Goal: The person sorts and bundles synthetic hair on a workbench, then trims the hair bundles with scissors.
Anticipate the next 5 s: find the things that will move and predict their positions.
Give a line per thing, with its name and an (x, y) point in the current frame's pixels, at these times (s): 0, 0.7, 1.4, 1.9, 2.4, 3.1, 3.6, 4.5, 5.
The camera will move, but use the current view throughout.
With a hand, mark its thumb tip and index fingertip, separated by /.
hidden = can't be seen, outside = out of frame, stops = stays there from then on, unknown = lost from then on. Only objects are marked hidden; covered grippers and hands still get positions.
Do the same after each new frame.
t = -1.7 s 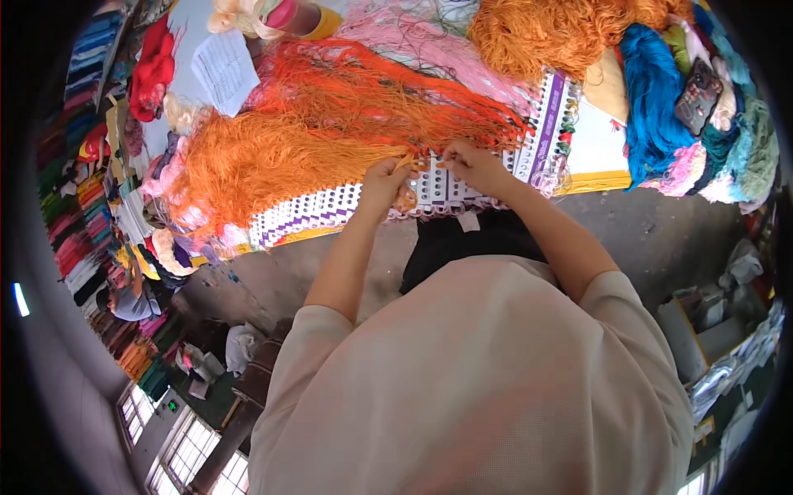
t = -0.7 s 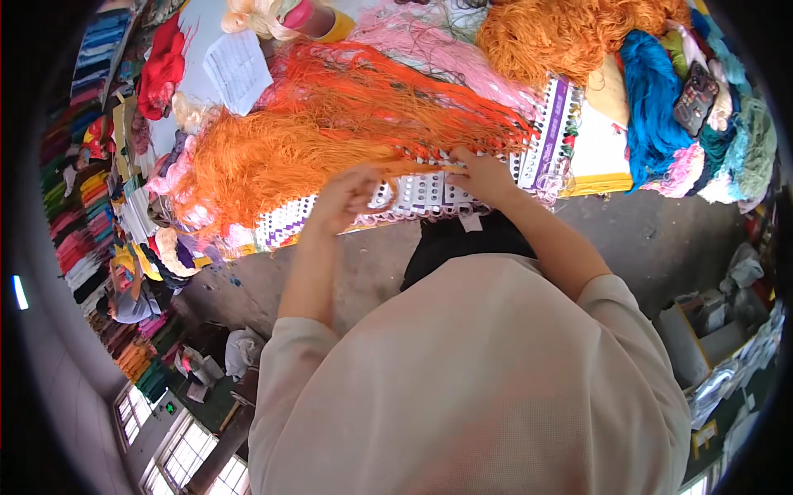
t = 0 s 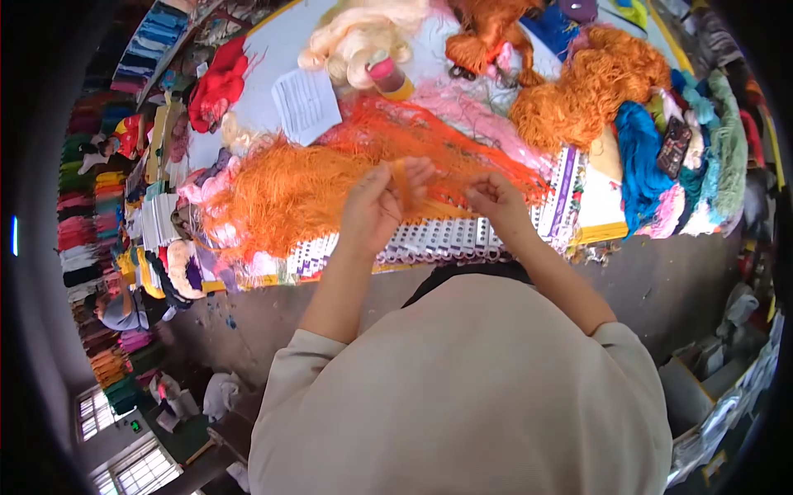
thin bunch of orange strands: (409, 183) (462, 187) (459, 188) (465, 184) (462, 186) (474, 192) (473, 189) (650, 279) (491, 214)
left hand: (384, 164)/(415, 158) (450, 176)/(473, 168) (443, 176)/(469, 173) (456, 178)/(474, 174) (438, 165)/(473, 170) (453, 179)/(481, 174) (460, 186)/(473, 182) (217, 180)/(214, 182) (495, 220)/(490, 227)
right hand: (469, 194)/(469, 186) (470, 194)/(470, 193) (483, 189)/(480, 188) (474, 192)/(476, 191) (490, 184)/(485, 183) (482, 199)/(478, 197) (490, 192)/(482, 197) (708, 284)/(709, 276) (507, 212)/(508, 211)

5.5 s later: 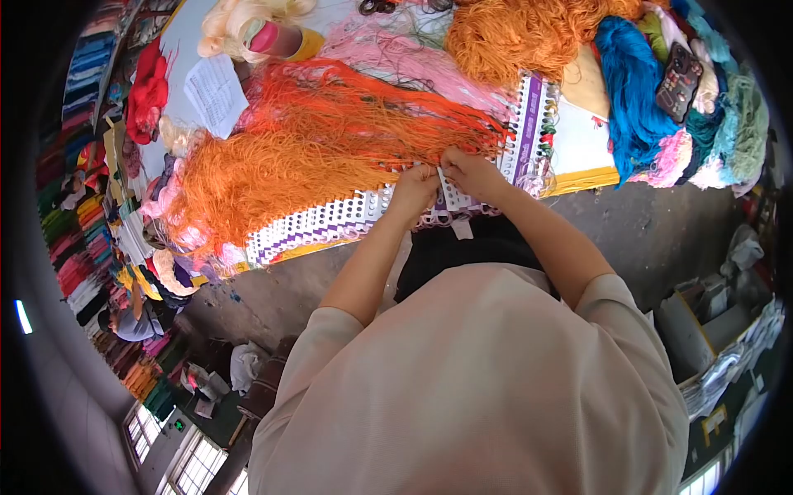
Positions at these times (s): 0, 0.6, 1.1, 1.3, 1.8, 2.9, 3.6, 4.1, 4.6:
large orange fiber skein: (506, 40) (506, 40) (506, 40) (506, 40) (506, 40) (506, 40) (514, 10) outside hidden
thin bunch of orange strands: (434, 170) (424, 168) (447, 180) (439, 181) (282, 184) hidden hidden hidden hidden
left hand: (440, 177)/(442, 184) (413, 169)/(417, 174) (448, 186)/(458, 181) (427, 180)/(421, 177) (146, 194)/(156, 181) (326, 252)/(323, 241) (356, 255)/(337, 238) (438, 307)/(436, 305) (402, 291)/(406, 287)
right hand: (446, 172)/(448, 168) (447, 177)/(452, 169) (446, 180)/(446, 171) (443, 189)/(445, 177) (441, 185)/(449, 177) (457, 235)/(462, 223) (500, 36)/(498, 8) outside unknown

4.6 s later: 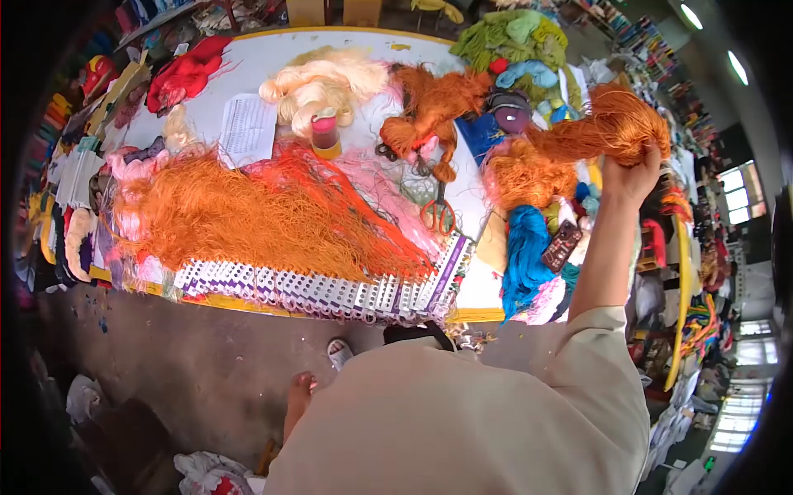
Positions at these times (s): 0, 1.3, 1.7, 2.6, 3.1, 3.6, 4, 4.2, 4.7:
large orange fiber skein: (610, 129) (210, 430) (297, 462) (260, 444) (255, 423) (246, 422) (235, 439) (241, 455) outside
left hand: (307, 375)/(311, 374) (151, 445)/(137, 412) (315, 465)/(286, 430) (239, 456)/(231, 446) (278, 398)/(243, 386) (174, 441)/(160, 429) (201, 487)/(182, 468) outside outside
right hand: (649, 138)/(644, 119) (400, 395)/(366, 349) (373, 455)/(353, 426) (205, 426)/(195, 424) outside/(175, 470) (344, 348)/(314, 349) (310, 303)/(293, 306) (290, 276)/(271, 276) outside

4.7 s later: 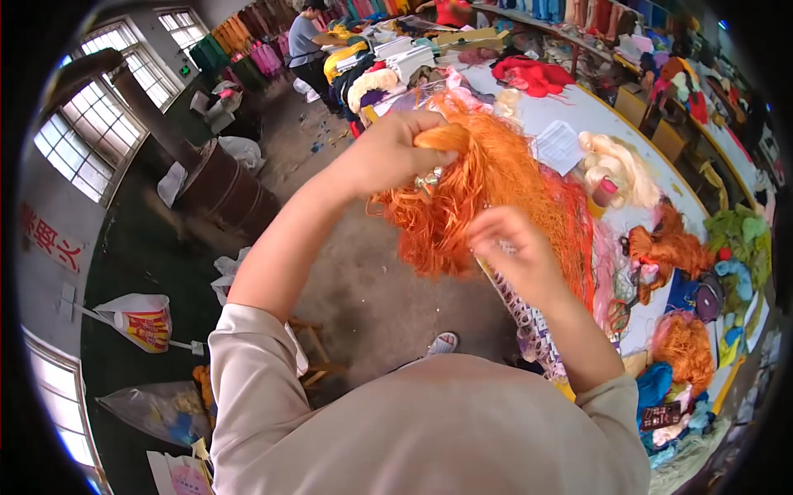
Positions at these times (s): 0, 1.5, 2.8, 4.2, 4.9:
large orange fiber skein: (434, 204) (408, 172) (390, 205) (390, 197) (392, 206)
left hand: (452, 160)/(454, 152) (339, 161)/(348, 153) (356, 165)/(352, 130) (366, 208)/(363, 195) (294, 193)/(298, 176)
right hand: (478, 249)/(474, 231) (496, 140)/(488, 125) (481, 272)/(477, 258) (382, 172)/(361, 142) (511, 149)/(509, 128)

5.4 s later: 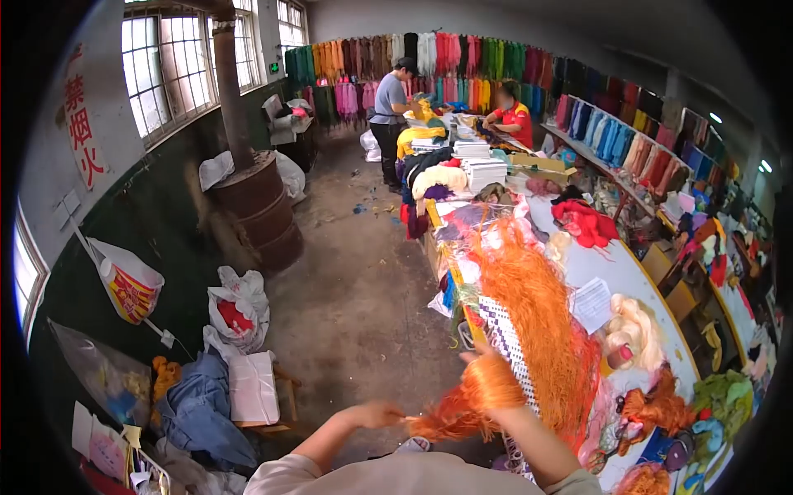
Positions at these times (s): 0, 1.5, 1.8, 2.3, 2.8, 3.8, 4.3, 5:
large orange fiber skein: (477, 396) (458, 306) (463, 310) (470, 310) (484, 309) (493, 310) (475, 346) (497, 334)
left hand: (401, 424)/(401, 419) (422, 241)/(453, 238) (434, 241)/(441, 243) (434, 250)/(448, 262) (449, 272)/(456, 290) (444, 340)/(453, 342) (501, 345)/(504, 343) (485, 330)/(509, 273)
right hand: (473, 363)/(472, 350) (475, 352)/(497, 318) (513, 337)/(504, 332) (543, 321)/(526, 321) (546, 272)/(521, 273) (530, 250)/(500, 255) (464, 363)/(462, 347) (532, 393)/(543, 370)

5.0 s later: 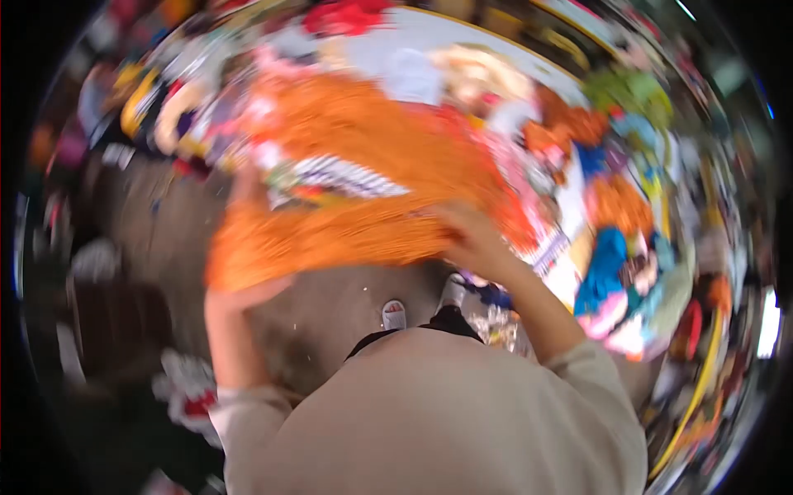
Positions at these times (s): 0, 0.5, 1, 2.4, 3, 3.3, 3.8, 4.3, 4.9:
large orange fiber skein: (328, 241) (393, 225) (451, 231) (321, 225) (246, 123) (246, 119) (259, 128) (282, 152) (265, 144)
red-handled scissors: hidden (559, 200) (564, 194) (416, 195) (267, 157) (271, 154) (278, 146) (274, 117) (339, 69)
left hand: (307, 267)/(260, 163) (313, 164)/(335, 164) (377, 197)/(392, 194) (295, 157)/(297, 169) (209, 98)/(258, 70) (210, 93)/(260, 66) (222, 97)/(273, 73) (239, 99)/(300, 85) (240, 101)/(280, 85)
right hand: (440, 245)/(427, 212) (554, 256)/(553, 259) (549, 201)/(559, 202) (415, 214)/(401, 216) (295, 185)/(296, 183) (296, 180)/(299, 181) (297, 185)/(303, 168) (303, 143)/(285, 115) (339, 97)/(351, 81)

